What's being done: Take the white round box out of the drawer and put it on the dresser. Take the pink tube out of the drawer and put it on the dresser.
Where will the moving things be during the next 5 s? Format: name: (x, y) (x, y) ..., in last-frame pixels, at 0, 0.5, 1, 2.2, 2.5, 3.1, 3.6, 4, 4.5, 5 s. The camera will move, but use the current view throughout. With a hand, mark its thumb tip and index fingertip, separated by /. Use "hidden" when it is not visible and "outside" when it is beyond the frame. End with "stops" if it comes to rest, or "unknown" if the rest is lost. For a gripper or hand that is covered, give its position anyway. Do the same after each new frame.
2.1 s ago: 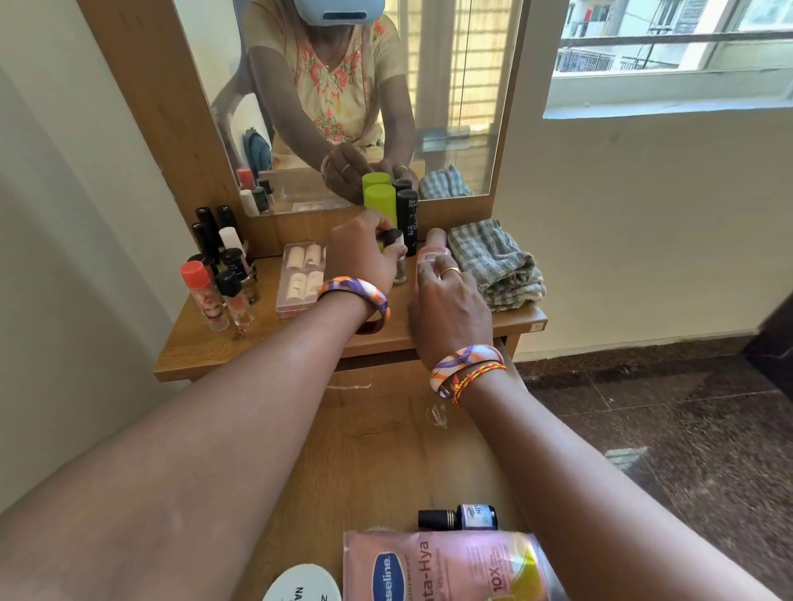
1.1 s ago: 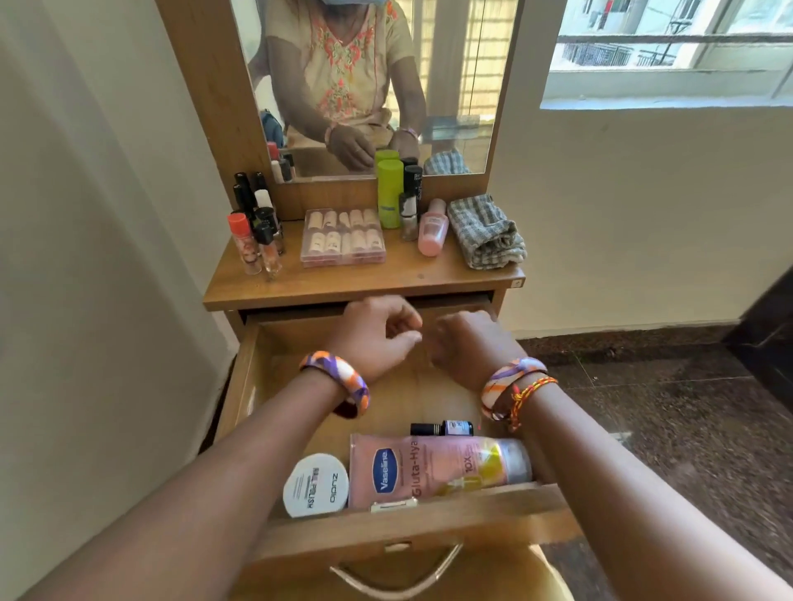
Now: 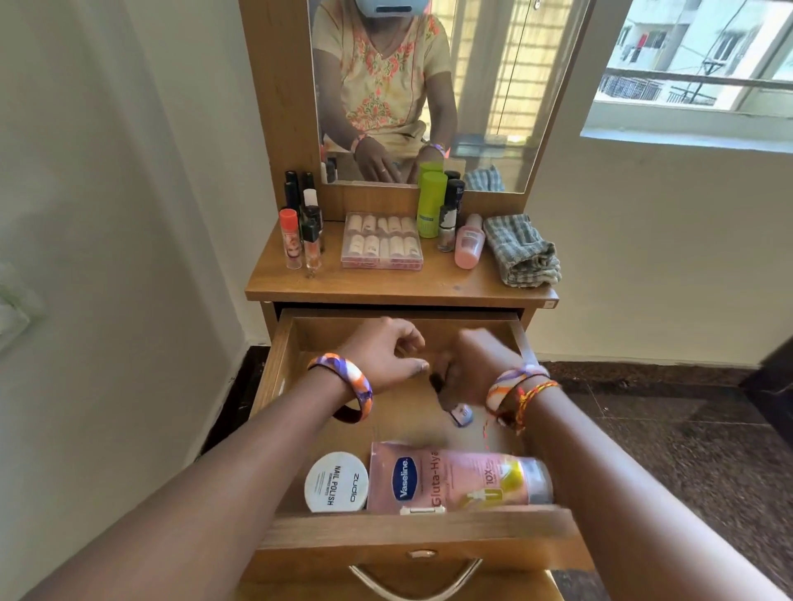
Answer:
black nail polish bottle with label: (455, 404) (436, 237) stops
white round box: (337, 485) (337, 485) (337, 485) (356, 470) (421, 329) (445, 271) (450, 266) stops
pink Vaseline tube: (456, 480) (456, 480) (456, 480) (456, 480) (456, 480) (456, 480) (456, 480) (464, 472) (414, 277) (368, 229)
left hand: (428, 357)/(425, 337) (432, 246)/(433, 236) (429, 255)/(432, 244) (363, 458)/(356, 440) (403, 312)/(398, 307) (427, 293)/(435, 285) (433, 468)/(441, 384) (423, 483)/(435, 445) (393, 226)/(387, 181) (388, 261)/(364, 241)
right hand: (443, 401)/(440, 385) (436, 222)/(431, 218) (443, 217)/(436, 190) (383, 473)/(370, 433) (418, 343)/(427, 322) (443, 285)/(456, 289) (451, 383)/(472, 378) (488, 488)/(469, 448) (421, 323)/(435, 279) (373, 241)/(395, 237)

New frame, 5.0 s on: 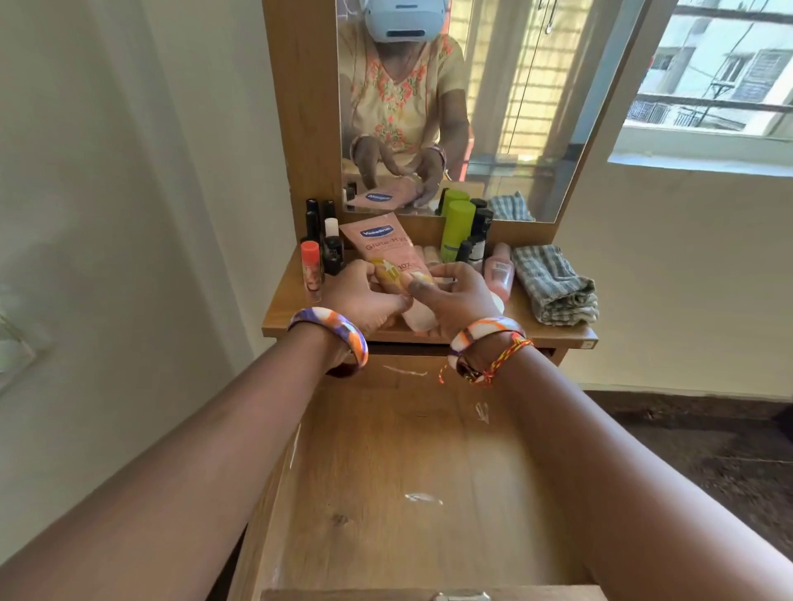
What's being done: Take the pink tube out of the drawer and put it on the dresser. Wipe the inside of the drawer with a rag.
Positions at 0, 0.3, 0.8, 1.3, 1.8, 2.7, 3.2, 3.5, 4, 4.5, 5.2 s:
pink Vaseline tube: (393, 263) (395, 264) (463, 238) (431, 238) (396, 250) (397, 256) (397, 265) stops
checked rag: (554, 285) (554, 285) (554, 285) (554, 285) (554, 285) (554, 285) (548, 279) (552, 286) (626, 283) (515, 428) (484, 444)
left hand: (415, 298)/(388, 274) (417, 299)/(387, 275) (455, 278)/(446, 184) (428, 252)/(420, 230) (407, 252)/(401, 263) (426, 277)/(434, 261) (517, 374)/(529, 374) (521, 366)/(529, 368) (688, 396)/(597, 258) (515, 414)/(509, 404) (427, 366)/(454, 417)
right hand: (399, 276)/(422, 271) (411, 277)/(429, 268) (473, 204)/(500, 186) (420, 310)/(463, 246) (391, 287)/(417, 261) (437, 305)/(456, 244) (549, 307)/(564, 274) (585, 294)/(580, 275) (695, 229)/(679, 252) (534, 336)/(554, 363) (486, 384)/(485, 405)

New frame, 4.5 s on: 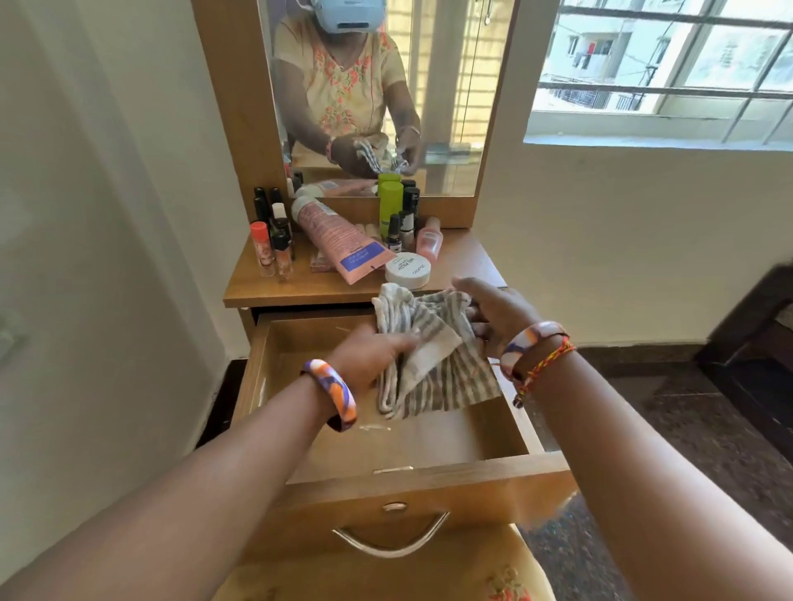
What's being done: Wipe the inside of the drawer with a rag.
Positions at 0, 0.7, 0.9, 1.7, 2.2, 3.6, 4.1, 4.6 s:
checked rag: (434, 353) (410, 370) (411, 387) (421, 363) (451, 337) (416, 357) (305, 337) (349, 337)
left hand: (429, 339)/(429, 337) (357, 308)/(387, 351) (383, 361)/(379, 340) (322, 333)/(319, 329) (256, 326)/(248, 366) (259, 333)/(255, 369) stops
right hand: (446, 282)/(461, 301) (413, 325)/(415, 343) (430, 338)/(430, 357) (415, 348)/(421, 342) (462, 323)/(461, 316) (430, 353)/(435, 355) (328, 330)/(322, 330) (372, 338)/(361, 335)

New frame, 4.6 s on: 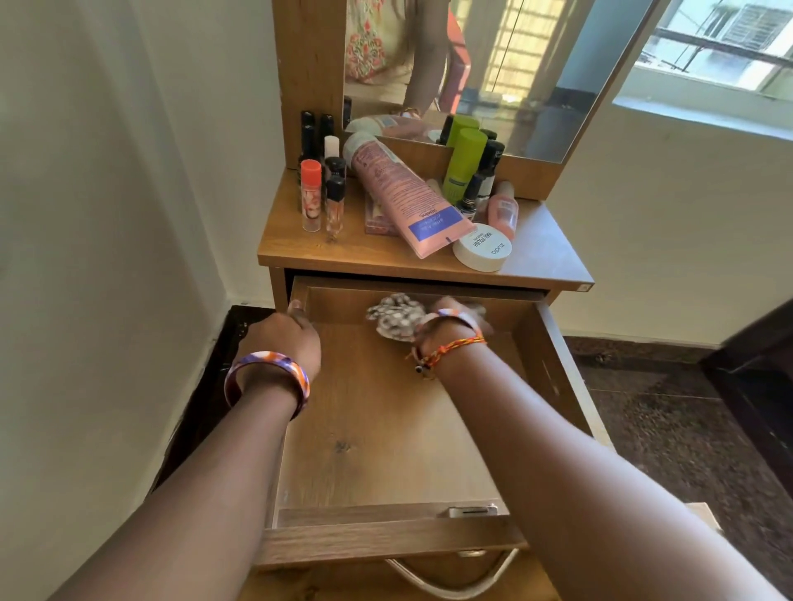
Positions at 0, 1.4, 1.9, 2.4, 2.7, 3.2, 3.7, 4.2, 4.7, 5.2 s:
checked rag: (403, 317) (351, 451) (544, 440) (558, 366) (552, 336) (542, 479) (510, 322) (433, 343) (404, 377) (455, 376)
left hand: (297, 297)/(290, 341) (294, 294)/(278, 313) (317, 302)/(284, 316) (305, 314)/(291, 321) (304, 312)/(291, 322) (309, 311)/(296, 323) (310, 313)/(294, 324) (304, 315)/(288, 322) (303, 316)/(286, 323) (309, 311)/(293, 320)
right hand: (425, 320)/(417, 318) (327, 423)/(321, 406) (459, 460)/(446, 448) (497, 354)/(498, 352) (520, 352)/(534, 348) (527, 448)/(550, 467) (499, 329)/(496, 330) (453, 328)/(450, 325) (401, 353)/(395, 347) (455, 389)/(457, 349)

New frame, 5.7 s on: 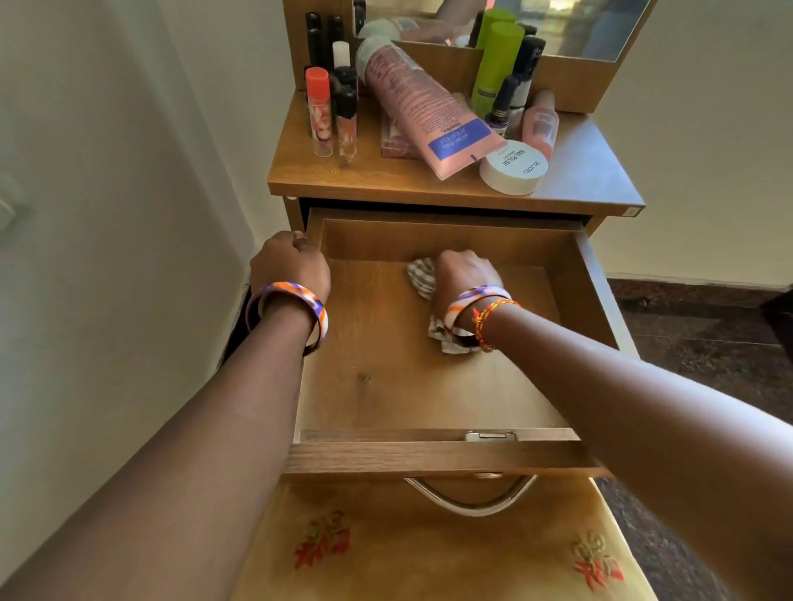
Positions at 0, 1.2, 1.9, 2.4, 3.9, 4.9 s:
checked rag: (434, 304) (553, 404) (447, 403) (489, 401) (563, 341) (328, 228)
left hand: (292, 233)/(294, 239) (313, 232)/(301, 240) (310, 234)/(303, 242) (311, 233)/(303, 243) (317, 238)/(303, 250) (258, 208)/(293, 255)
right hand: (442, 290)/(442, 278) (546, 395)/(488, 395) (430, 421)/(410, 404) (480, 417)/(454, 404) (590, 342)/(582, 315) (354, 235)/(338, 212)

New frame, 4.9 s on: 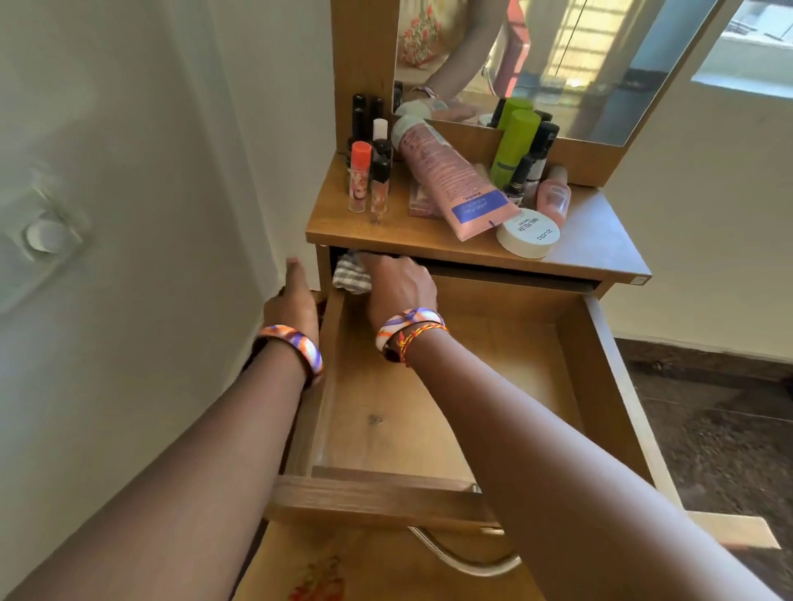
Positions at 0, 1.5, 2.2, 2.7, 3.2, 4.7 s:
checked rag: (354, 274) (499, 347) (390, 430) (497, 446) (484, 443) (559, 322)
left hand: (295, 253)/(319, 295) (347, 308)/(342, 335) (342, 276)/(336, 324) (344, 277)/(328, 320) (349, 291)/(329, 290) (555, 263)/(541, 265)
right hand: (378, 282)/(364, 261) (515, 337)/(519, 324) (368, 424)/(340, 397) (471, 418)/(454, 403) (496, 430)/(461, 439) (590, 280)/(588, 271)

